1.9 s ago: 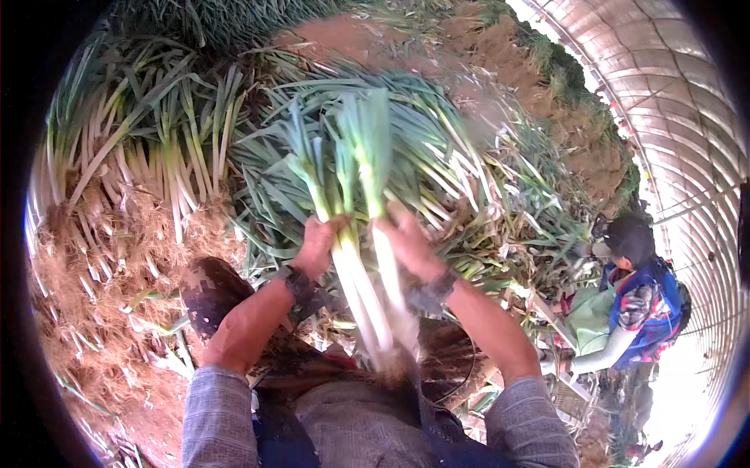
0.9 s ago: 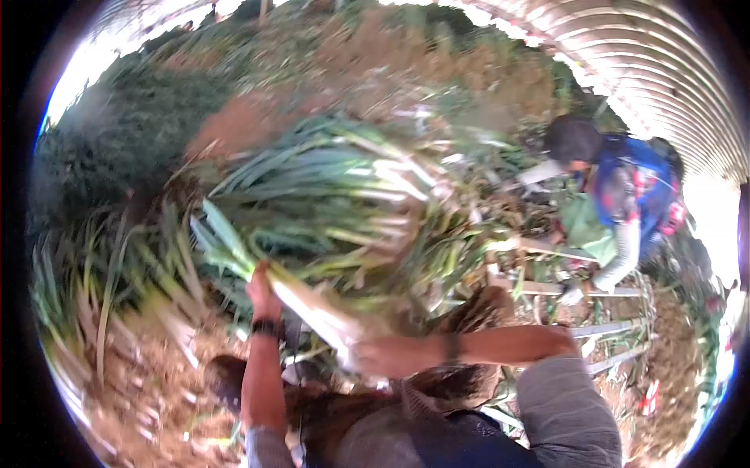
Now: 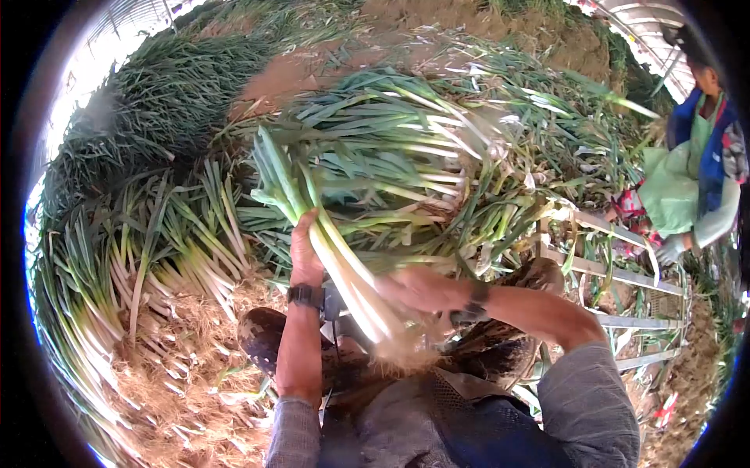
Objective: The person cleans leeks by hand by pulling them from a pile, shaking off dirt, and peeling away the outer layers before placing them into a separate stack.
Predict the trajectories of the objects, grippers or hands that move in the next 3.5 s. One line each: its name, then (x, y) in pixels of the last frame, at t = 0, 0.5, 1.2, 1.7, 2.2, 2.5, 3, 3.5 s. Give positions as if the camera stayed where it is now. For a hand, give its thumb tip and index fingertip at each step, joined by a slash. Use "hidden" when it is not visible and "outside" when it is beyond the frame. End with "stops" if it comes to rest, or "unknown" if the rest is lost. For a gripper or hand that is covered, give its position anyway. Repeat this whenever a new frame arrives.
bunch of leeks: (319, 234) (321, 238) (356, 246) (329, 230) (339, 236) (335, 239) (335, 241) (347, 246)
left hand: (310, 208)/(319, 207) (324, 224)/(334, 225) (365, 232)/(378, 231) (333, 213)/(338, 212) (338, 222)/(340, 225) (343, 228)/(342, 227) (341, 227)/(342, 230) (355, 234)/(357, 236)
right hand: (385, 298)/(390, 297) (409, 263)/(409, 273) (374, 317)/(373, 312) (439, 322)/(446, 321) (437, 270)/(447, 258) (382, 286)/(395, 287) (388, 290)/(396, 291) (384, 286)/(397, 296)

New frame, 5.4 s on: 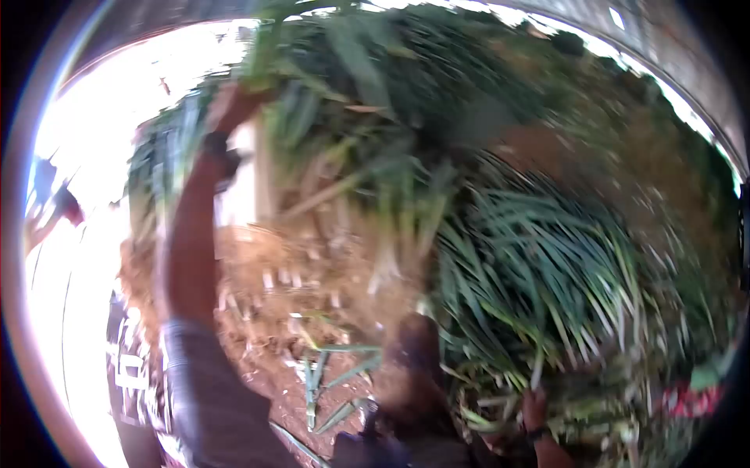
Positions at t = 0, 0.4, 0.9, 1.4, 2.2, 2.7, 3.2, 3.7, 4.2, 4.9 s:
thin leek: (539, 351) (540, 312) (555, 306) (540, 293) (542, 298) (554, 279) (526, 291) (518, 295) (537, 310) (539, 333)
bunch of leeks: hidden hidden hidden hidden hidden hidden (554, 304) (554, 304) (569, 341) (629, 301)
left hand: (275, 91)/(268, 81) (526, 298)/(531, 305) (564, 304)/(563, 312) (554, 298)/(550, 301) (555, 296)/(552, 305) (569, 273)/(561, 291) (536, 295)/(531, 309) (528, 316)/(525, 324) (545, 320)/(543, 329) (554, 335)/(551, 342)
right hand: (527, 386)/(527, 389) (541, 373)/(530, 373) (544, 383)/(533, 393) (525, 399)/(534, 393) (534, 377)/(529, 382) (538, 407)/(536, 402) (581, 346)/(589, 340) (579, 350)/(593, 336) (583, 377)/(587, 364) (606, 346)/(613, 342)

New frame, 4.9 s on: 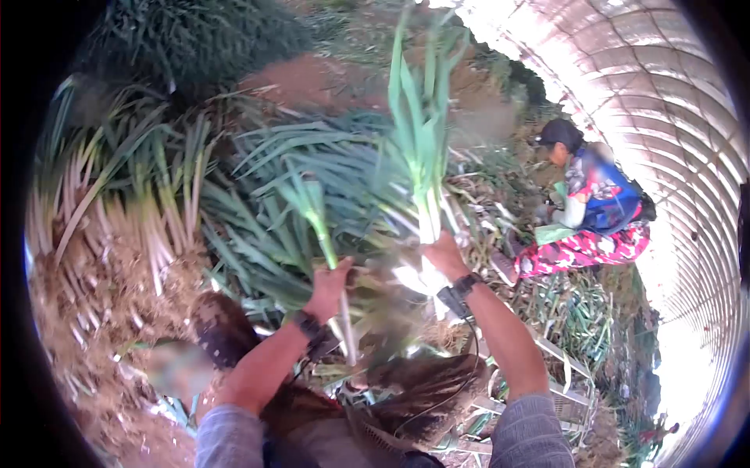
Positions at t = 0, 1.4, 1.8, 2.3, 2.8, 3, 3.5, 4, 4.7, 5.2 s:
bunch of leeks: (427, 193) (317, 261) (339, 251) (300, 189) (303, 197) (309, 204) (334, 219) (341, 224) (341, 223) (333, 225)
left hand: (349, 256)/(351, 263) (317, 250)/(321, 252) (344, 239)/(344, 245) (307, 187)/(309, 175) (312, 190)/(307, 182) (319, 206)/(314, 187) (352, 208)/(350, 210) (355, 214)/(351, 215) (347, 213)/(345, 214) (338, 215)/(339, 220)
right hand: (419, 245)/(427, 239) (397, 412)/(394, 403) (389, 356)/(394, 313) (451, 331)/(456, 298) (365, 388)/(356, 380) (439, 331)/(447, 306) (392, 306)/(387, 287) (402, 311)/(404, 296) (407, 410)/(411, 409) (379, 370)/(377, 363)

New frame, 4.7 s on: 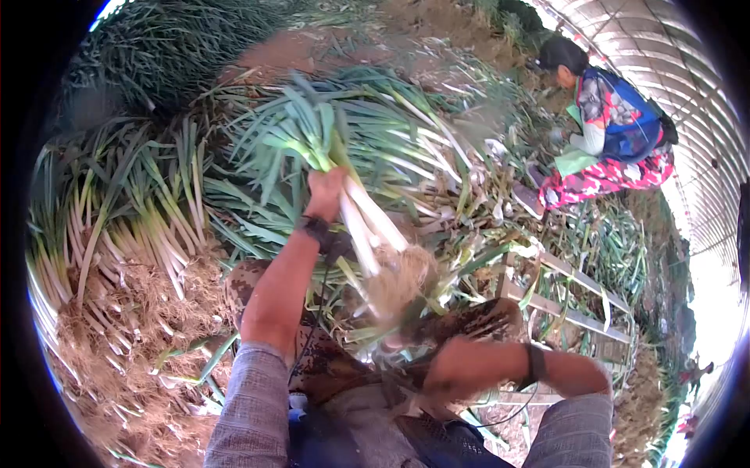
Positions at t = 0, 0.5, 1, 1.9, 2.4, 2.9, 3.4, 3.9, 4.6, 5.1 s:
bunch of leeks: (340, 181) (332, 186) (338, 189) (395, 255) hidden hidden hidden hidden hidden hidden
thick leek: hidden hidden hidden hidden hidden (274, 226) (326, 217) (298, 195) (239, 214) (255, 226)
leafy leek: hidden hidden hidden hidden hidden hidden hidden hidden (351, 231) (338, 257)
left hand: (341, 170)/(342, 172) (332, 174)/(336, 179) (342, 178)/(345, 175) (382, 368)/(354, 331) unknown
right hand: (427, 376)/(434, 372) (398, 331)/(395, 325) (409, 270)/(400, 250) (399, 246)/(383, 235) (229, 295)/(215, 251) (408, 249)/(409, 246) (358, 285)/(360, 279) (311, 256)/(313, 244) (435, 233)/(430, 229) (379, 290)/(378, 284)

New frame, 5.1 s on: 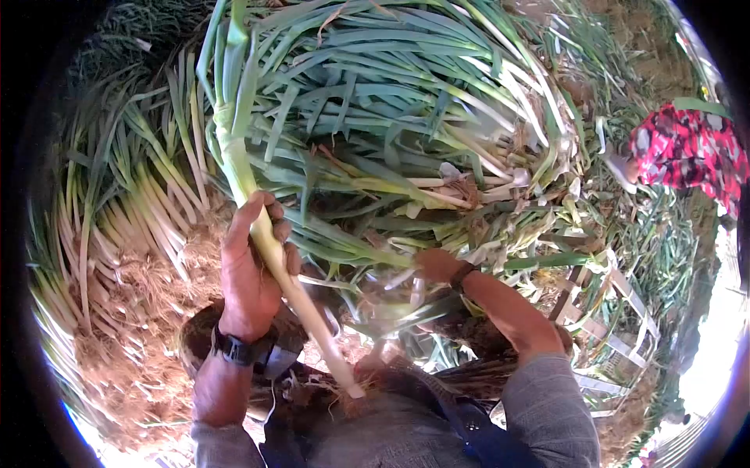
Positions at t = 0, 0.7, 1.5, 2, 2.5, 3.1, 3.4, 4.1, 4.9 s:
thick leek: (252, 211) (264, 380) (243, 298) (280, 365) (305, 257) (301, 266) (263, 325) (227, 463) outside
leafy leek: (369, 253) (629, 393) (280, 264) (287, 353) hidden hidden hidden hidden hidden
pair of leeks: hidden hidden hidden (395, 274) (369, 184) (383, 213) (439, 250) (346, 278) (294, 291)
left hand: (254, 195)/(268, 196) (335, 242)/(334, 244) (299, 216)/(287, 204) (321, 265)/(325, 261) (330, 246)/(337, 249) (336, 244)/(340, 249) (315, 239)/(318, 243) (344, 264)/(351, 263) (365, 284)/(370, 274)
right hand: (420, 269)/(420, 259) (560, 203)/(573, 182) (499, 387)/(498, 371) (500, 278)/(497, 260) (403, 190)/(397, 177) (435, 236)/(437, 220) (547, 246)/(551, 228) (415, 294)/(417, 290) (361, 313)/(362, 282)

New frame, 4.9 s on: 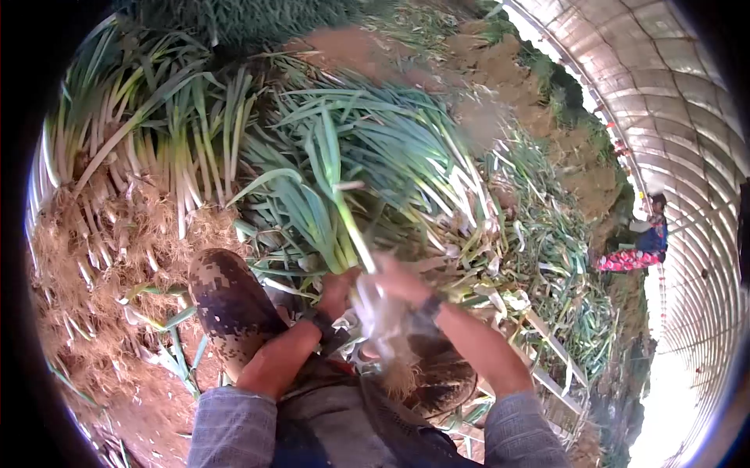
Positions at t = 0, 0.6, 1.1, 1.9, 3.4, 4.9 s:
thick leek: (342, 267) (334, 250) (321, 235) (338, 276) (376, 298) hidden
left hand: (359, 265)/(360, 264) (349, 249)/(346, 253) (327, 233)/(330, 231) (344, 276)/(354, 279) (391, 307)/(384, 308) unknown
right hand: (364, 269)/(364, 255) (364, 314)/(363, 309) (521, 320)/(524, 305) (390, 236)/(390, 239) (381, 293)/(366, 288) (288, 291)/(280, 199)

